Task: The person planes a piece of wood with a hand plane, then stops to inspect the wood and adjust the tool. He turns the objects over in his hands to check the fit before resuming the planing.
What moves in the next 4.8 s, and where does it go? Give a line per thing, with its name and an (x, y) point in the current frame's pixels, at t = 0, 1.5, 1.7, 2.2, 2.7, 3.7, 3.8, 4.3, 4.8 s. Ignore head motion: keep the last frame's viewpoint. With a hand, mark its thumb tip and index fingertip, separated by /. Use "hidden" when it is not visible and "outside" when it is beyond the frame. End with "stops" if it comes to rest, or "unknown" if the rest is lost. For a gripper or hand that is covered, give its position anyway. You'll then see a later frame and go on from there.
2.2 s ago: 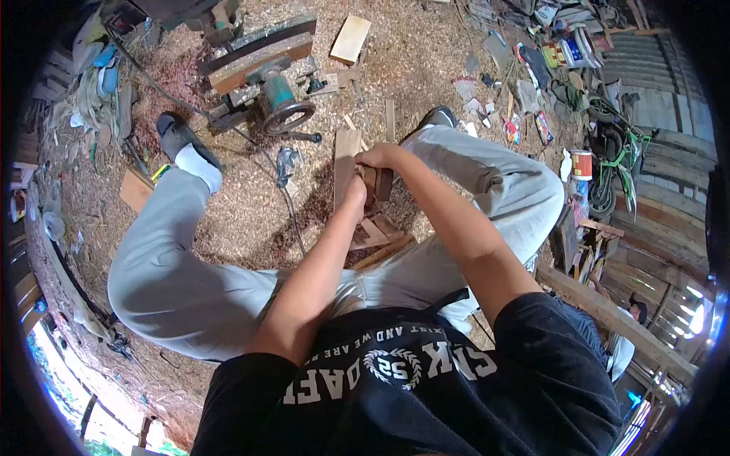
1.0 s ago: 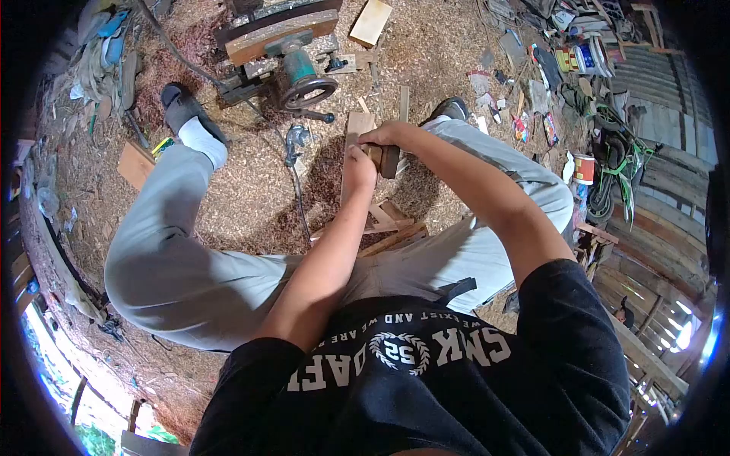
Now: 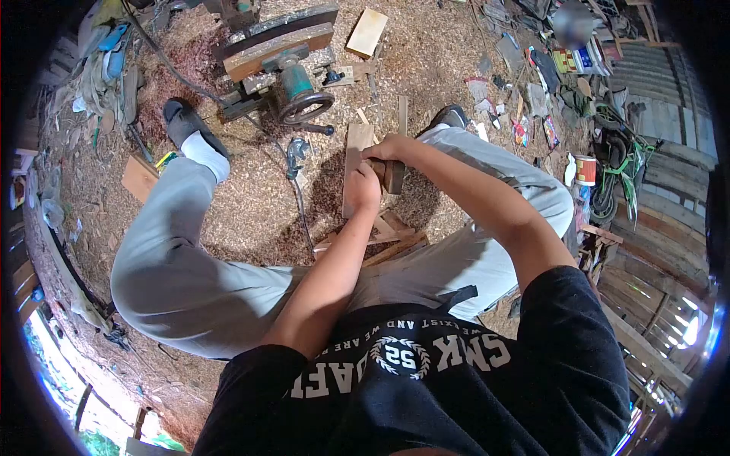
light wooden block: (378, 172) (380, 181) (384, 184) (381, 195) stops
wooden hand plane with metal blade: (395, 176) (394, 188) (397, 194) (397, 204) stops
left hand: (361, 162)/(365, 177) (365, 167)/(371, 180) (368, 167)/(370, 184) (364, 181)/(362, 193) (366, 181)/(366, 193) (370, 183)/(370, 186) stops
right hand: (357, 158)/(376, 158) (369, 160)/(393, 169) (372, 164)/(401, 169) (375, 176)/(406, 173) (379, 175)/(407, 174) stops

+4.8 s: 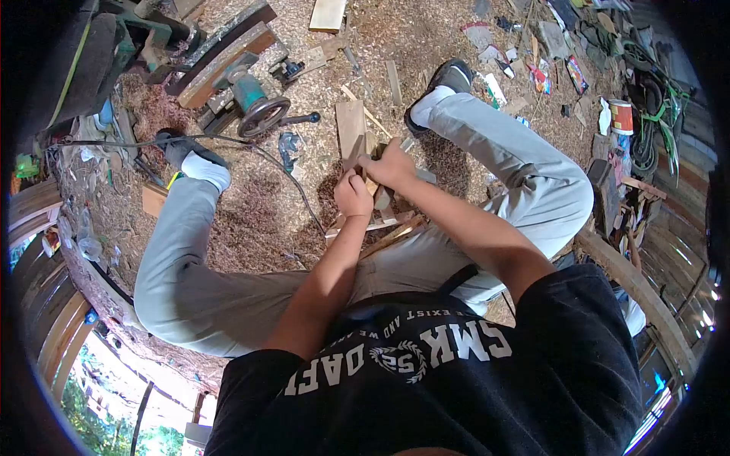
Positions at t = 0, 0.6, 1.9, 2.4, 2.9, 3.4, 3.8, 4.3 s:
light wooden block: (371, 177) (372, 172) (367, 155) (367, 159) (348, 87) outside hidden hidden
wooden hand plane with metal blade: (386, 186) (386, 175) (383, 149) (382, 151) (383, 97) outside hidden hidden
left hand: (354, 175)/(360, 174) (355, 172)/(360, 166) (349, 170)/(355, 164) (350, 160)/(362, 157) (368, 145)/(339, 108) (257, 128)/outside unknown
right hand: (359, 159)/(393, 149) (359, 147)/(393, 139) (364, 145)/(397, 140) (360, 143)/(392, 133) (356, 101)/(400, 70) unknown

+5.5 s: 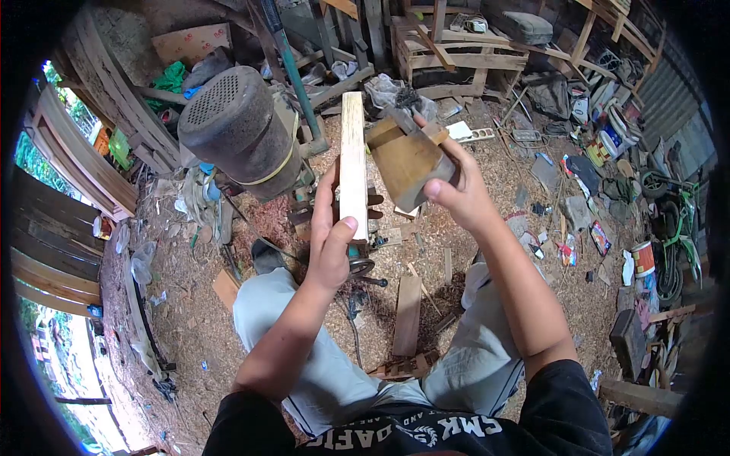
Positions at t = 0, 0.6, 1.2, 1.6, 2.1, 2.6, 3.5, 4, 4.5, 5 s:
light wooden block: (354, 166) (373, 170) (372, 166) (351, 158) (359, 162) (361, 168) (363, 174) (360, 175) (353, 168) (359, 169)
wooden hand plane with metal blade: (409, 158) (419, 154) (429, 150) (422, 151) (419, 154) (416, 159) (409, 183) (403, 189) (417, 177) (417, 175)
left hand: (351, 217)/(341, 161) (380, 237)/(351, 166) (380, 232)/(352, 164) (356, 212)/(335, 157) (363, 208)/(345, 161) (367, 206)/(350, 163) (367, 205)/(353, 166) (366, 209)/(351, 165) (365, 232)/(334, 162) (367, 232)/(339, 165)

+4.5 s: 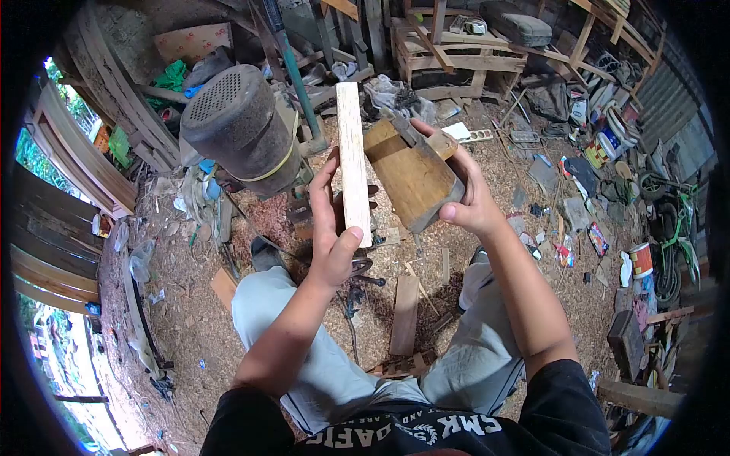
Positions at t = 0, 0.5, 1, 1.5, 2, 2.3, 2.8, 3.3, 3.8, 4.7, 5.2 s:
light wooden block: (352, 164) (358, 165) (355, 168) (363, 186) (361, 187) (361, 187) (363, 190) (366, 192) (366, 200) stops
wooden hand plane with metal blade: (414, 173) (414, 172) (406, 173) (404, 181) (399, 188) (397, 191) (394, 196) (394, 200) (393, 202) (399, 200) (394, 204)
left hand: (363, 226)/(334, 159) (365, 226)/(338, 161) (360, 216)/(339, 160) (362, 208)/(358, 169) (358, 204)/(358, 173) (356, 200)/(356, 174) unknown
right hand: (438, 213)/(421, 123) (441, 209)/(417, 129) (423, 200)/(407, 135) (412, 190)/(408, 149) (403, 201)/(404, 155) (400, 206)/(403, 157) (394, 216)/(400, 160) (394, 221)/(402, 163) (393, 218)/(399, 165) (397, 207)/(402, 167) (391, 215)/(400, 172)

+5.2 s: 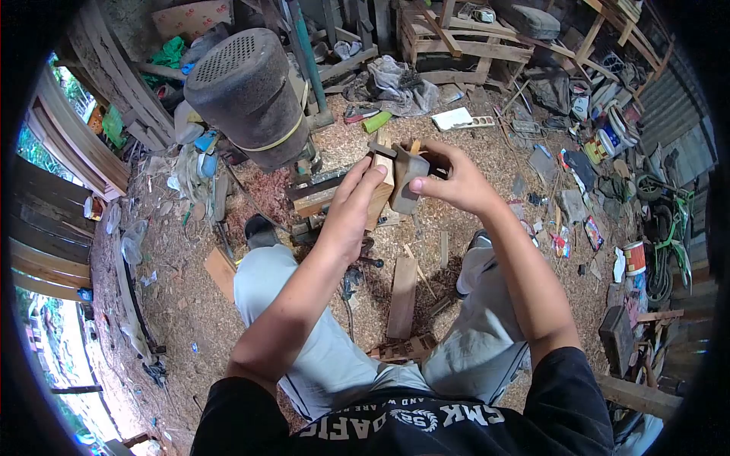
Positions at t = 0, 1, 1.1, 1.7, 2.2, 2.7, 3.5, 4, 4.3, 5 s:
light wooden block: (381, 178) (377, 183) (376, 183) (373, 185) (373, 160) (385, 150) (450, 197) (455, 187) (442, 179) (404, 163)
wooden hand plane with metal blade: (408, 179) (403, 183) (401, 183) (398, 193) (411, 172) (424, 162) (481, 217) (485, 203) (471, 194) (432, 170)
left hand: (378, 168)/(377, 160) (376, 173)/(380, 160) (372, 174)/(376, 161) (374, 183)/(374, 173) (397, 197)/(364, 155) (427, 215)/(395, 153) (439, 218)/(429, 183) (447, 197)/(432, 170) (435, 189)/(420, 165) (389, 167)/(385, 157)
right hand: (408, 189)/(414, 148) (403, 199)/(406, 154) (402, 199)/(405, 155) (397, 216)/(396, 162) (406, 160)/(403, 140) (406, 173)/(421, 125) (459, 226)/(488, 184) (451, 224)/(499, 181) (435, 216)/(487, 169) (401, 191)/(444, 141)

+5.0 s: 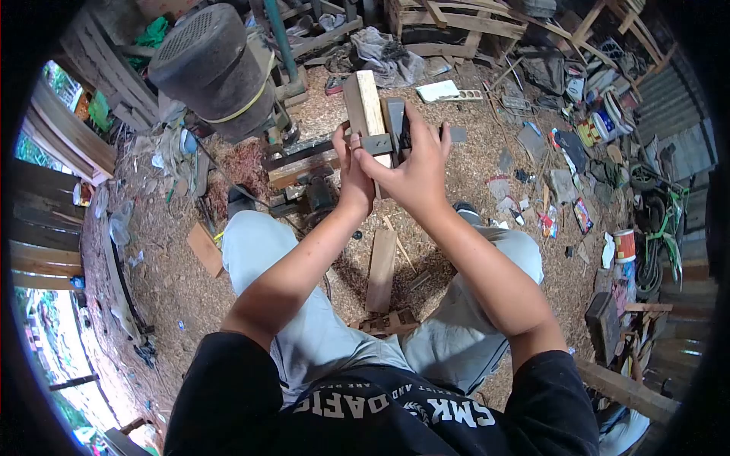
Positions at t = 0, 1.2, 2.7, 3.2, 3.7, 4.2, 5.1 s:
light wooden block: (367, 128) (325, 126) (364, 191) (369, 190) (371, 190) (369, 189) (365, 188)
wooden hand plane with metal blade: (395, 135) (362, 150) (391, 184) (395, 173) (393, 176) (390, 179) (386, 178)
left hand: (352, 133)/(351, 123) (315, 127)/(315, 119) (377, 167)/(393, 174) (371, 163)/(385, 171) (370, 166)/(387, 172) (371, 167)/(390, 173) (372, 161)/(389, 168)
right hand: (361, 156)/(409, 104) (338, 173)/(370, 118) (389, 196)/(390, 158) (393, 175)/(396, 151) (393, 186)/(393, 143) (392, 192)/(389, 147) (387, 193)/(381, 151)

